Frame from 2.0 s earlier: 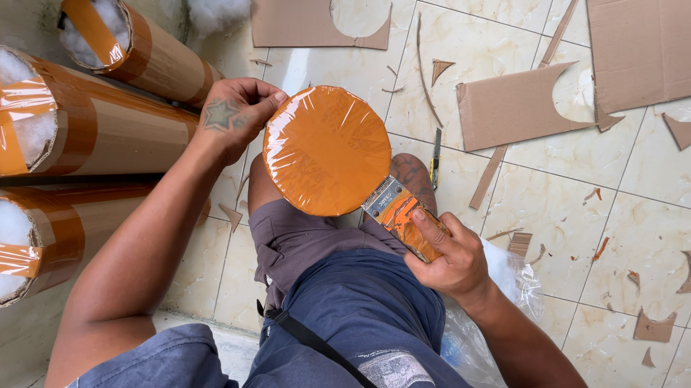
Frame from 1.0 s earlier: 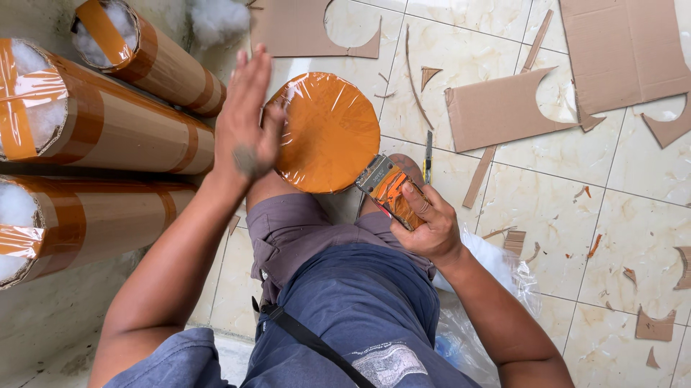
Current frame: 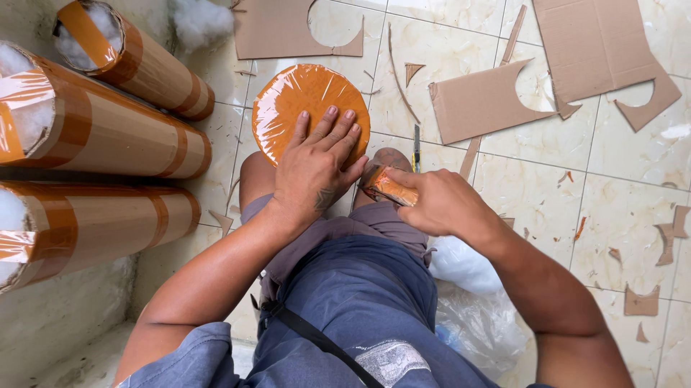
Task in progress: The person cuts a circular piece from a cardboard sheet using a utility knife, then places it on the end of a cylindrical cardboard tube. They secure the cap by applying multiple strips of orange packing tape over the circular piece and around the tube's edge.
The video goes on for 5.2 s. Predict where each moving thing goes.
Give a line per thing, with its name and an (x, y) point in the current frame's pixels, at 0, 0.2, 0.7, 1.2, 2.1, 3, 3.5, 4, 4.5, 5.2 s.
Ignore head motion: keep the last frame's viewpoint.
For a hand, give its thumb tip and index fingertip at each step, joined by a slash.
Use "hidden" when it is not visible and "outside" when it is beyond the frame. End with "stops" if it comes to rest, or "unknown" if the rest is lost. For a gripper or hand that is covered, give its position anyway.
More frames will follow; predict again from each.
orange packing tape dispenser: (393, 185) (395, 181) (413, 224) (379, 228) (385, 182) (386, 178) (385, 174) (386, 177) (393, 185) (396, 186)
left hand: (364, 158)/(356, 125) (357, 172)/(356, 136) (354, 212)/(355, 177) (338, 200)/(346, 198) (260, 56)/(260, 60) (262, 61)/(255, 38) (265, 65)/(270, 47) (342, 196)/(350, 113) (372, 155)/(356, 113) (365, 151)/(356, 110)
right hand: (401, 213)/(389, 174) (398, 202)/(395, 164) (418, 246)/(434, 221) (384, 252)/(385, 234) (399, 210)/(393, 163) (396, 204)/(395, 161) (390, 199)/(397, 157) (384, 196)/(395, 161) (401, 217)/(392, 171) (386, 197)/(373, 155)

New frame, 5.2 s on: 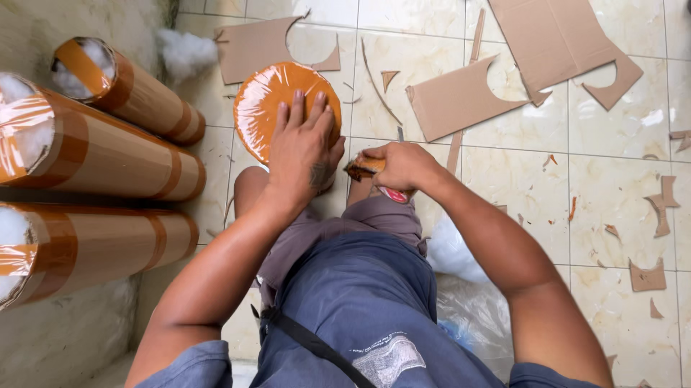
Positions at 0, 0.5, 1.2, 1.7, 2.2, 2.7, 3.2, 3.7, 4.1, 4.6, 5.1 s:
cardboard tube with orange-taped caps: (289, 119) (305, 117) (294, 112) (262, 77) (279, 77) (355, 111) (325, 125) (314, 109) (315, 111) (316, 105) (316, 105)
orange packing tape dispenser: (376, 172) (413, 47) (380, 24) (394, 91) (445, 41) outside (342, 35) (361, 19) (416, 82) (402, 180) (371, 220)
left hand: (341, 141)/(328, 104) (348, 165)/(297, 101) (348, 151)/(249, 130) (285, 92)/(206, 45) (107, 7)/(178, 6) (276, 131)/(326, 141) (281, 147)/(309, 145) (287, 106)/(269, 68) (272, 120)/(252, 85) (367, 185)/(366, 143) (338, 198)/(342, 198)
right hand: (367, 183)/(351, 147) (379, 42)/(420, 10) (348, 29)/outside (376, 75)/(406, 59) (425, 49)/(457, 17) (389, 35)/outside (332, 60)/(337, 21) (340, 40)/outside (400, 111)/(430, 66) (398, 224)/(407, 203) (377, 254)/(371, 238)

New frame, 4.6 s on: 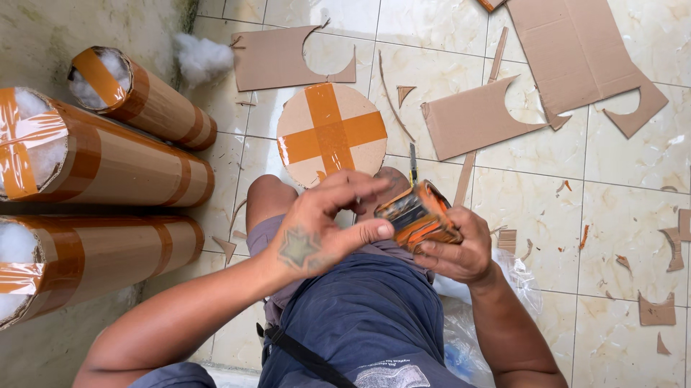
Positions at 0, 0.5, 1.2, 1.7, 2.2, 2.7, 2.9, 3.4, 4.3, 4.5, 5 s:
orange packing tape dispenser: (417, 218) (382, 257) (372, 241) (369, 243) (388, 225) (388, 220) (389, 223) (383, 218) (385, 211) (386, 217) (388, 211)
left hand: (383, 231)/(384, 185) (350, 233)/(353, 231) (348, 199)/(348, 200) (327, 171)/(327, 172) (297, 69)/(291, 73) (297, 70)/(290, 75) (298, 71)/(292, 75) (300, 90)/(306, 97) (357, 239)/(368, 154) (356, 234)/(370, 155) (368, 181)/(372, 155)
right hand: (410, 261)/(421, 245) (385, 289)/(381, 279) (377, 273)/(376, 250) (375, 278)/(377, 246) (390, 259)/(395, 223) (389, 255)/(393, 216) (390, 257)/(394, 220) (381, 245)/(387, 219) (375, 234)/(387, 208) (377, 236)/(384, 210) (392, 243)/(386, 203)

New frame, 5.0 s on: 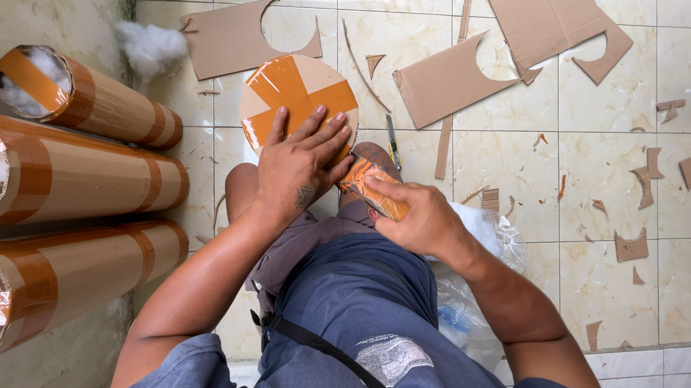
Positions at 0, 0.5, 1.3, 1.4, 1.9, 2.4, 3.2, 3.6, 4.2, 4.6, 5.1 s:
orange packing tape dispenser: (370, 186) (382, 184) (380, 205) (381, 204) (384, 237) (364, 222) (383, 193) (377, 189) (364, 181) (363, 178) (375, 185)
left hand: (346, 158)/(347, 130) (347, 149)/(346, 120) (327, 170)/(332, 142) (331, 173)/(335, 140) (327, 223)/(350, 214) (323, 202)/(331, 200) (240, 48)/(238, 55) (242, 47)/(241, 54) (257, 72)/(269, 72) (354, 183)/(331, 116) (347, 155)/(338, 119)
right hand: (378, 218)/(368, 179) (383, 198)/(364, 163) (393, 234)/(373, 198) (389, 236)/(382, 201) (394, 266)/(402, 257) (376, 247)/(368, 242) (391, 224)/(385, 187) (385, 220)/(380, 183) (364, 205)/(365, 177) (363, 200)/(360, 173) (386, 218)/(371, 180)

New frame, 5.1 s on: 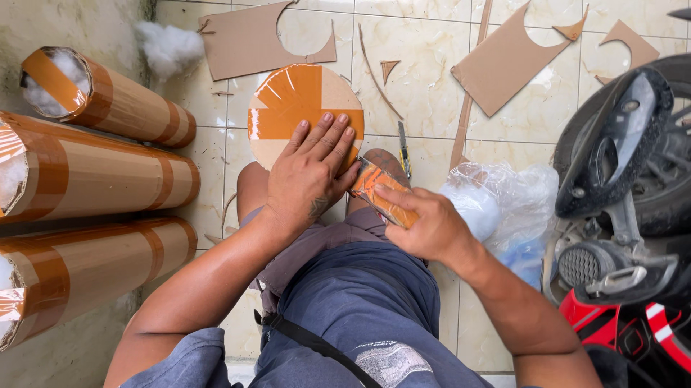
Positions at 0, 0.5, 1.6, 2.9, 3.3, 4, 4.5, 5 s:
orange packing tape dispenser: (382, 194) (381, 208) (366, 237) (359, 198) (357, 196) (359, 190) (361, 193) (365, 191)
left hand: (355, 163)/(348, 128) (343, 166)/(343, 132) (330, 221)/(339, 218) (264, 60)/(264, 69) (262, 64)/(252, 56) (253, 54)/(277, 66) (321, 213)/(339, 134) (342, 164)/(337, 140)
right hand: (392, 227)/(379, 189) (370, 223)/(358, 193) (378, 267)/(369, 259) (364, 229)/(358, 194) (362, 222)/(358, 192) (360, 215)/(358, 188) (357, 212)/(354, 182) (373, 224)/(363, 186)

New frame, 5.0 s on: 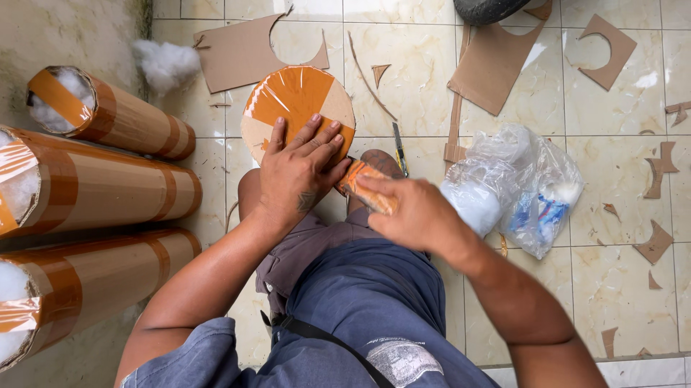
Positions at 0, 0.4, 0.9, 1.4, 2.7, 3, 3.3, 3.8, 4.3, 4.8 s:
cardboard tube with orange-taped caps: (298, 122) (300, 127) (304, 131) (304, 131) (304, 131) (303, 131) (304, 134) (305, 127) (305, 131) (313, 132)
orange packing tape dispenser: (367, 188) (378, 194) (402, 225) (378, 229) (386, 198) (379, 197) (377, 194) (376, 189) (379, 193) (388, 185)
left hand: (343, 163)/(338, 140) (327, 178)/(335, 157) (323, 206)/(322, 174) (332, 231)/(339, 218) (247, 75)/(246, 82) (266, 92)/(269, 101) (256, 89)/(244, 81) (241, 80)/(269, 72) (354, 208)/(346, 139) (361, 162)/(355, 142)
right hand: (377, 219)/(364, 184) (382, 209)/(365, 180) (414, 251)/(408, 231) (396, 257)/(377, 243) (399, 229)/(387, 192) (390, 224)/(381, 194) (385, 220)/(381, 192) (379, 210)/(376, 184) (375, 209)/(369, 182) (398, 205)/(383, 176)

